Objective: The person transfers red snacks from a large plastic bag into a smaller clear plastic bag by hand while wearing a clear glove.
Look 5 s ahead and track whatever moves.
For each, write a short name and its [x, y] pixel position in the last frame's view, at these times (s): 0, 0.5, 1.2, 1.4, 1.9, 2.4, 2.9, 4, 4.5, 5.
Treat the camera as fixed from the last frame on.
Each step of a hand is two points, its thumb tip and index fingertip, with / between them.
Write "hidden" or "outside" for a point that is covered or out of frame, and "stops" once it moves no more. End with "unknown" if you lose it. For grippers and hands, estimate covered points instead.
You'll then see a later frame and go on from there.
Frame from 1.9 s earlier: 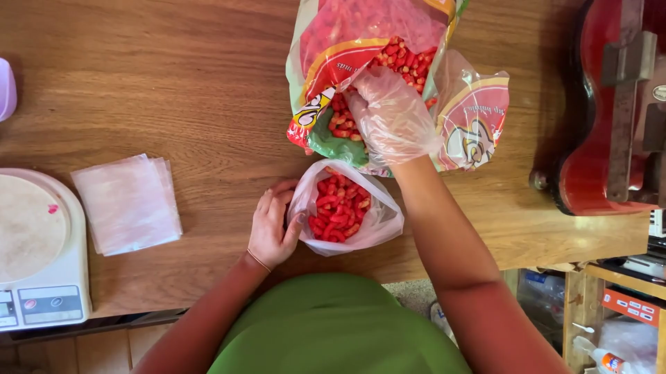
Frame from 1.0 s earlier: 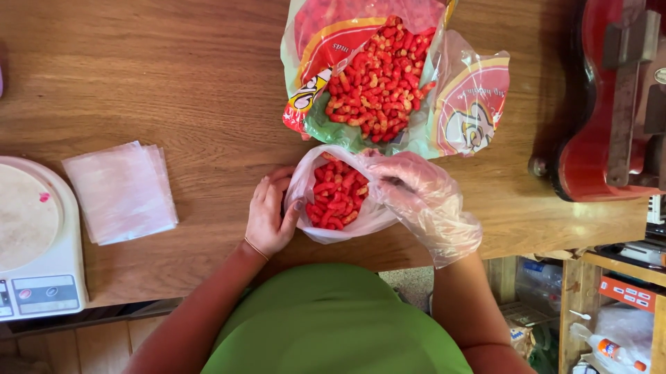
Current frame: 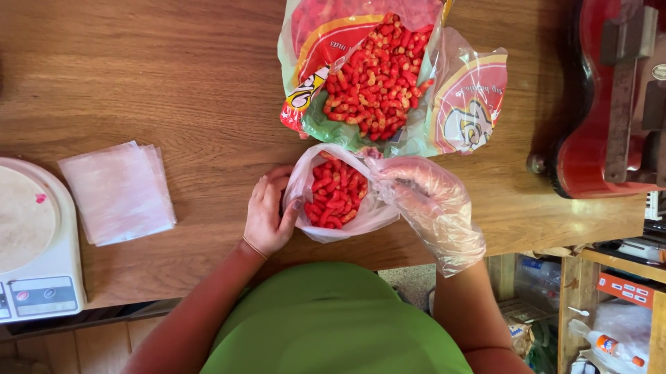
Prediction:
red puffed snack piece: hidden hidden hidden [367, 67] [385, 169] [386, 173] [386, 177] hidden hidden hidden
left hand: [299, 201]/[294, 183] [297, 201]/[293, 182] [298, 200]/[293, 181] [298, 199]/[293, 182] [286, 197]/[287, 175] [200, 221]/[199, 209] [148, 265]/[136, 256] [171, 94]/[87, 61] [167, 96]/[80, 55] [183, 86]/[100, 52]
right hand: [384, 185]/[383, 165] [359, 110]/[370, 61] [358, 82]/[355, 71] [373, 73]/[367, 64] [371, 175]/[370, 163] [390, 187]/[387, 180] [391, 185]/[393, 175] [387, 137]/[385, 111] [379, 114]/[373, 91] [369, 111]/[370, 104]

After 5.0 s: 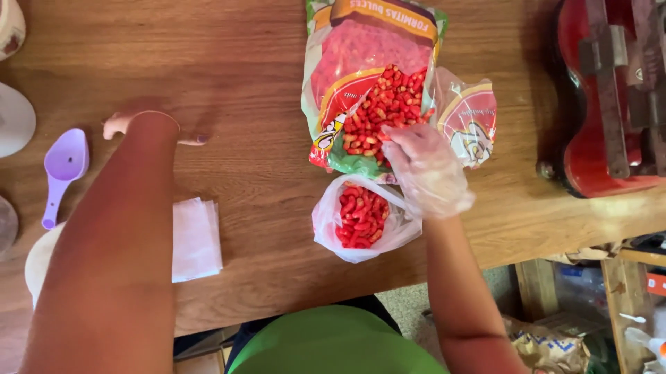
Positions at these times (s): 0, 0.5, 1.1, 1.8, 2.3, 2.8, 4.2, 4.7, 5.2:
red puffed snack piece: [383, 136] [384, 216] hidden hidden hidden hidden hidden hidden hidden
left hand: [215, 140]/[145, 121] [212, 140]/[141, 121] [195, 146]/[138, 115] [196, 147]/[129, 118] [195, 145]/[129, 120] [196, 143]/[132, 115] [195, 143]/[135, 123] [196, 145]/[131, 122] [195, 145]/[129, 125]
right hand: [385, 141]/[384, 134] [401, 222]/[399, 210] [397, 170]/[389, 142] [377, 113]/[372, 95] [393, 119]/[407, 120] [380, 120]/[376, 93] [417, 192]/[420, 180] [407, 132]/[382, 127] [396, 128]/[394, 122]

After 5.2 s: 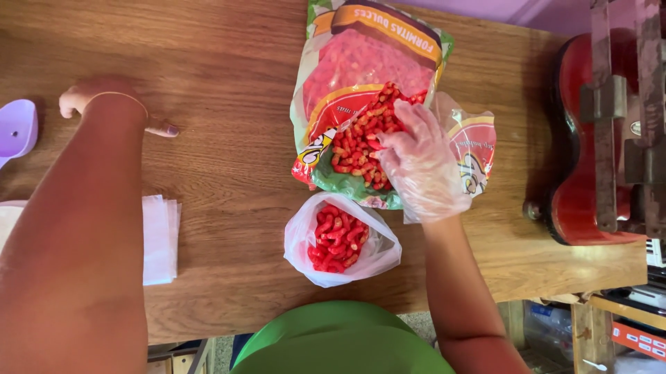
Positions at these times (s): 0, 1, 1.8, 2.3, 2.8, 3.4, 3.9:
right hand: [387, 147]/[386, 142] [362, 238]/[365, 223] [392, 181]/[427, 130] [372, 98]/[369, 83] [382, 97]/[357, 67] [408, 171]/[406, 148] [378, 238]/[375, 211]

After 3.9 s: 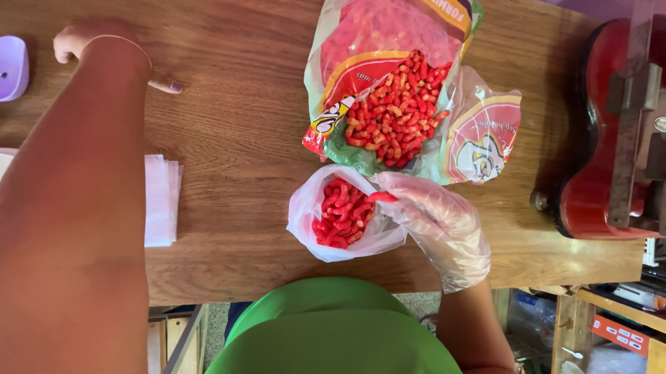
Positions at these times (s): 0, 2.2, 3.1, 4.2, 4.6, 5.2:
right hand: [392, 212]/[392, 184] [413, 85]/[416, 85] [395, 191]/[395, 188] [420, 128]/[423, 112] [398, 126]/[392, 111] [395, 189]/[398, 172]

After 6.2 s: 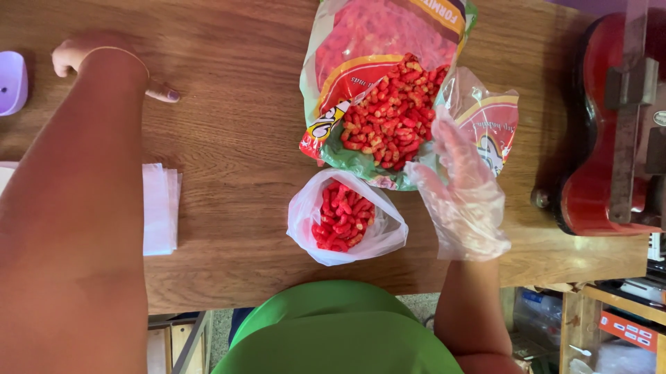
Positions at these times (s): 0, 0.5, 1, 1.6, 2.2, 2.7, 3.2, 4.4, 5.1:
red puffed snack piece: hidden hidden hidden hidden hidden hidden [409, 144] [372, 214] hidden
left hand: [185, 100]/[113, 62] [181, 104]/[113, 63] [182, 100]/[111, 73] [183, 98]/[115, 76] [183, 99]/[114, 72] [182, 101]/[111, 73] [180, 100]/[109, 74] [168, 101]/[95, 73] [176, 101]/[106, 69]
right hand: [416, 164]/[442, 121] [408, 129]/[399, 104] [427, 174]/[437, 155] [392, 210]/[395, 194] [444, 158]/[458, 137] [409, 146]/[409, 129] [418, 151]/[421, 143] [382, 211]/[384, 203] [391, 209]/[391, 204]

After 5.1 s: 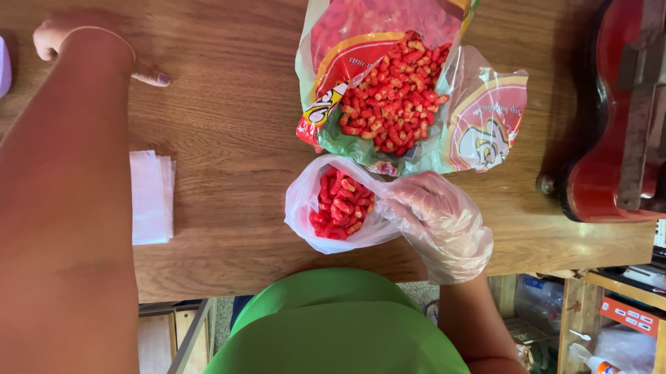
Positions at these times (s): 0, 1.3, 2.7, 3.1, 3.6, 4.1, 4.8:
left hand: [170, 89]/[98, 56] [171, 89]/[99, 59] [176, 90]/[97, 62] [174, 93]/[98, 49] [174, 91]/[101, 63] [176, 90]/[99, 65] [194, 92]/[122, 57]
right hand: [389, 199]/[389, 194] [392, 171]/[396, 153] [398, 144]/[397, 130] [385, 114]/[381, 101] [384, 141]/[385, 137] [373, 206]/[375, 192] [407, 203]/[417, 179]

